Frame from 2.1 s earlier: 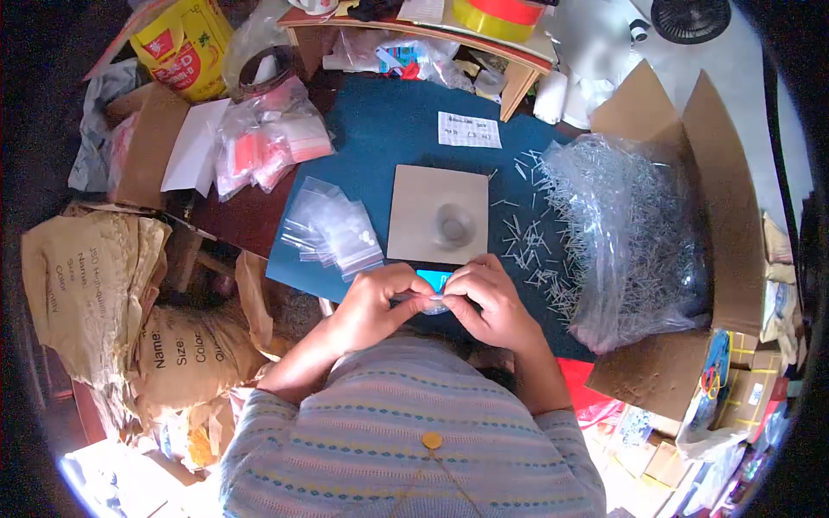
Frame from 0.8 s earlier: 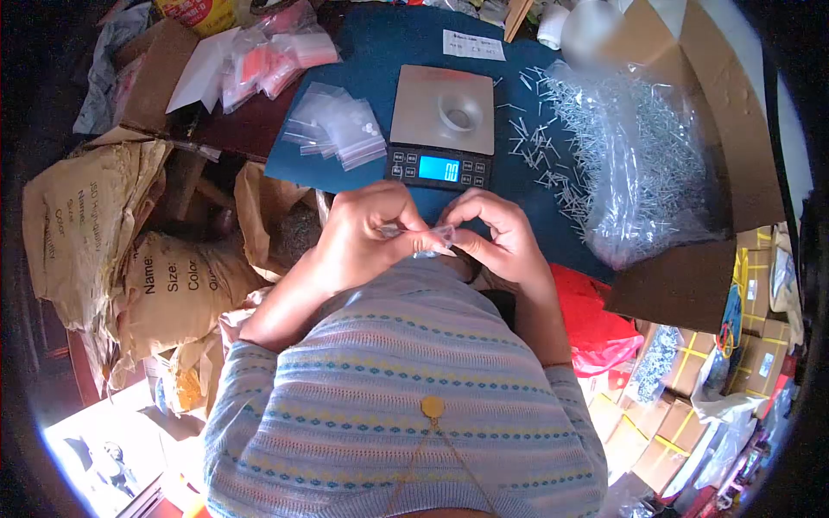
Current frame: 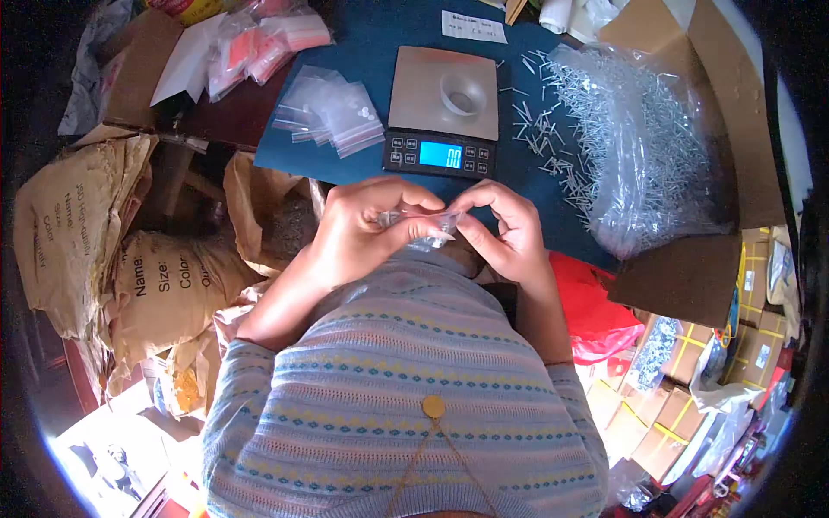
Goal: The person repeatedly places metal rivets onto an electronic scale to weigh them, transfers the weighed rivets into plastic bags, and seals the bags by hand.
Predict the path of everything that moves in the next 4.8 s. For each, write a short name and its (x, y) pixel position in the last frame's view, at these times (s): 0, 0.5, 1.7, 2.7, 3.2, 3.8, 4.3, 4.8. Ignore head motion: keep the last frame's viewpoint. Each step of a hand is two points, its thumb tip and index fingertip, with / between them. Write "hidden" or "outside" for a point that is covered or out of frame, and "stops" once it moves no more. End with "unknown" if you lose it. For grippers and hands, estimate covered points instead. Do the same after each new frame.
small clear zip bag: (425, 229) (424, 223) (419, 194) hidden hidden hidden hidden hidden
handful of silver rivets: hidden hidden hidden hidden hidden (563, 121) (517, 84) (457, 103)
left hand: (434, 231)/(431, 209) (429, 229)/(432, 213) (391, 202)/(379, 197) (365, 133)/(368, 121) (361, 129)/(365, 124) (359, 134)/(364, 124) (360, 131)/(363, 123) (341, 124)/(347, 112)
right hand: (456, 219)/(457, 212) (447, 219)/(458, 216) (437, 214)/(456, 199) (554, 86)/(568, 82) (555, 88)/(568, 92) (554, 121)/(550, 108) (515, 80)/(511, 70) (535, 98)/(538, 89)

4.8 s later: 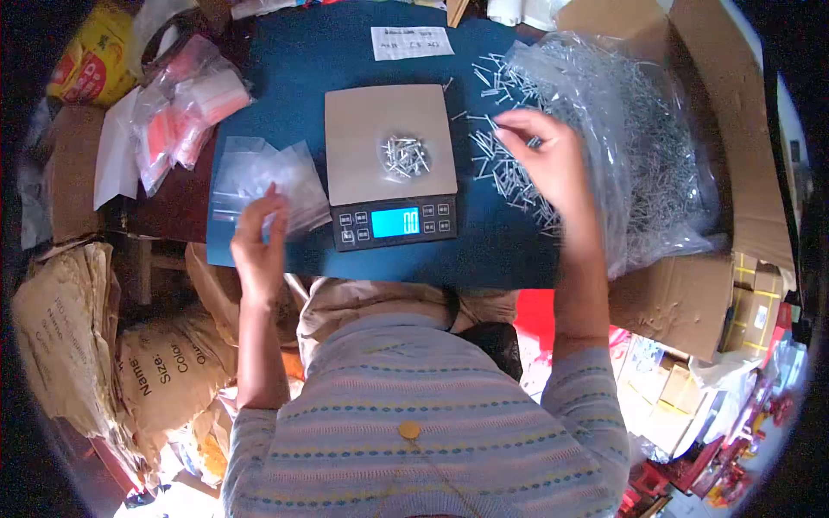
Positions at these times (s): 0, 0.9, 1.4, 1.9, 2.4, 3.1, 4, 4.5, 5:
small clear plastic cup: (405, 155) (405, 155) (405, 155) (405, 155) (405, 155) (405, 155) (430, 201) (438, 214) (424, 151)
small clear zip bag: (282, 184) (349, 268) (382, 275) (381, 280) (378, 269) (428, 315) (406, 226) (407, 226) (382, 214)
handful of silver rivets: (405, 157) (405, 157) (405, 157) (405, 157) (405, 157) (405, 157) (431, 203) (417, 221) hidden
left hand: (279, 214)/(281, 200) (340, 263)/(339, 257) (369, 275)/(369, 269) (378, 282)/(374, 275) (373, 274)/(375, 266) (418, 337)/(397, 329) (404, 255)/(412, 241) (395, 249)/(408, 236) (378, 235)/(379, 227)
right hand: (495, 140)/(498, 125) (506, 149)/(509, 142) (481, 140)/(483, 126) (412, 153)/(405, 144) (497, 163)/(502, 143) (434, 294)/(447, 289) (433, 225)/(407, 187) (455, 226)/(412, 193) (427, 186)/(437, 131)

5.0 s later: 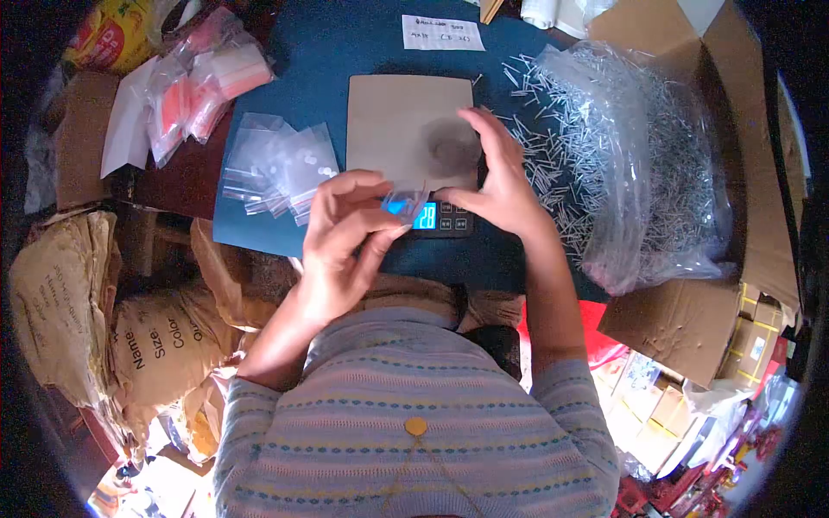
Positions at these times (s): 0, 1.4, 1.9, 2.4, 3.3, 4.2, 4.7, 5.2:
small clear zip bag: (403, 207) (424, 291) (421, 288) hidden hidden hidden hidden hidden
left hand: (396, 228)/(399, 221) (417, 292)/(421, 279) (398, 306)/(387, 299) (295, 320)/(286, 311) (245, 330)/(234, 328) (260, 280)/(255, 286) (258, 277)/(254, 285) (281, 282)/(270, 277)
right hand: (449, 182)/(466, 127) (429, 294)/(448, 286) (436, 321)/(459, 305) (508, 345)/(510, 320) outside outside outside (538, 264)/(548, 230)

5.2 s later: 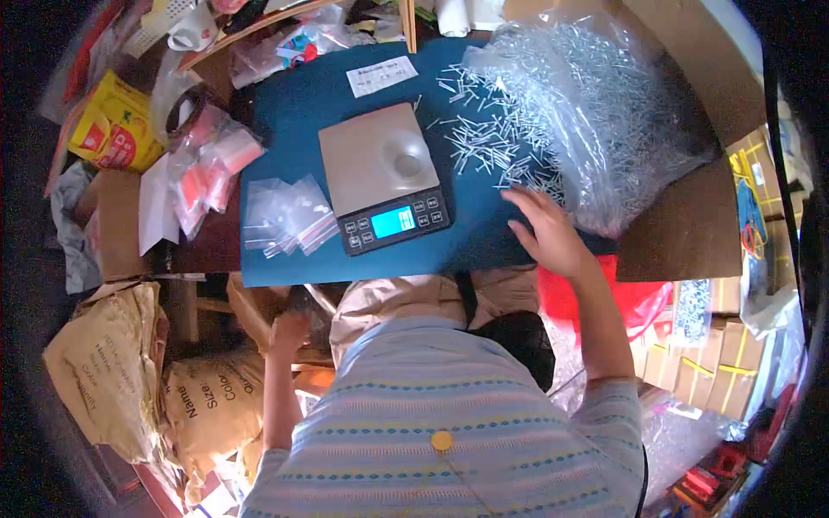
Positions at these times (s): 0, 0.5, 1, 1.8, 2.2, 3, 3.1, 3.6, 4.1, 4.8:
small clear zip bag: hidden hidden hidden hidden hidden hidden hidden (305, 221) (302, 219) (321, 251)
handful of silver rivets: hidden hidden hidden (488, 109) (427, 123) (394, 160) stops
left hand: (315, 323)/(305, 322) (319, 289)/(318, 290) (333, 280)/(332, 278) (388, 209)/(375, 166) (415, 178)/(383, 125) (314, 238)/(312, 221) (309, 239)/(309, 226) (311, 233)/(310, 227) (296, 224)/(298, 214) (318, 251)/(314, 245)
right hand: (512, 226)/(507, 192) (475, 174)/(485, 135) (453, 153)/(455, 129) (474, 83)/(470, 91) (428, 81)/(415, 94) (486, 137)/(491, 141) (492, 142)/(496, 139) (420, 155)/(400, 143) (409, 139)/(403, 132) (478, 128)/(471, 120)

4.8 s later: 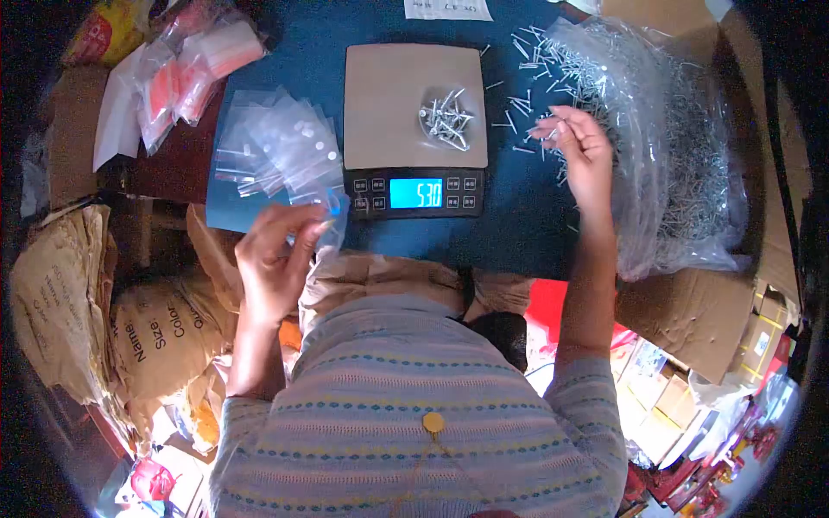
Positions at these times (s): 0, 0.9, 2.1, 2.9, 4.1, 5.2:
small clear plastic cup: (448, 117) (448, 117) (448, 117) (448, 117) (456, 122) (441, 135)
small clear zip bag: (324, 223) (394, 264) (401, 265) (407, 270) (372, 191) (400, 208)
left hand: (319, 223)/(316, 213) (392, 273)/(390, 256) (400, 278)/(398, 258) (407, 287)/(410, 259) (379, 218)/(375, 209) (386, 216)/(385, 202)
right hand: (557, 122)/(551, 108) (471, 107)/(459, 83) (476, 101)/(480, 95) (515, 117)/(533, 103) (438, 149)/(472, 84) (439, 196)/(446, 185)

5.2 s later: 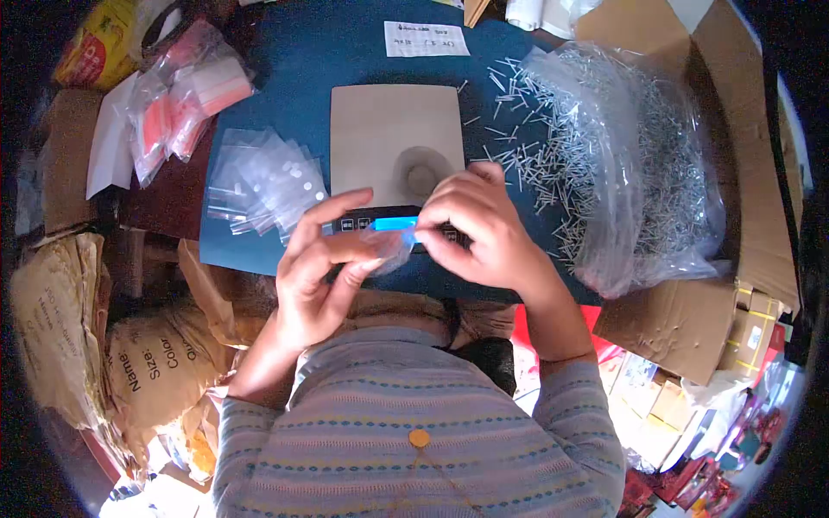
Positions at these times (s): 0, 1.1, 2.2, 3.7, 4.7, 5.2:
small clear zip bag: (386, 249) (352, 298) hidden hidden hidden hidden
handful of silver rivets: hidden hidden (530, 165) (457, 150) (420, 176) (420, 176)
left hand: (373, 257)/(372, 244) (326, 320)/(315, 317) (295, 223)/(301, 199) unknown
right hand: (422, 236)/(427, 226) (459, 249)/(473, 232) (517, 161)/(527, 150) (479, 105)/(458, 126) (520, 119)/(511, 143) (541, 150)/(534, 144)

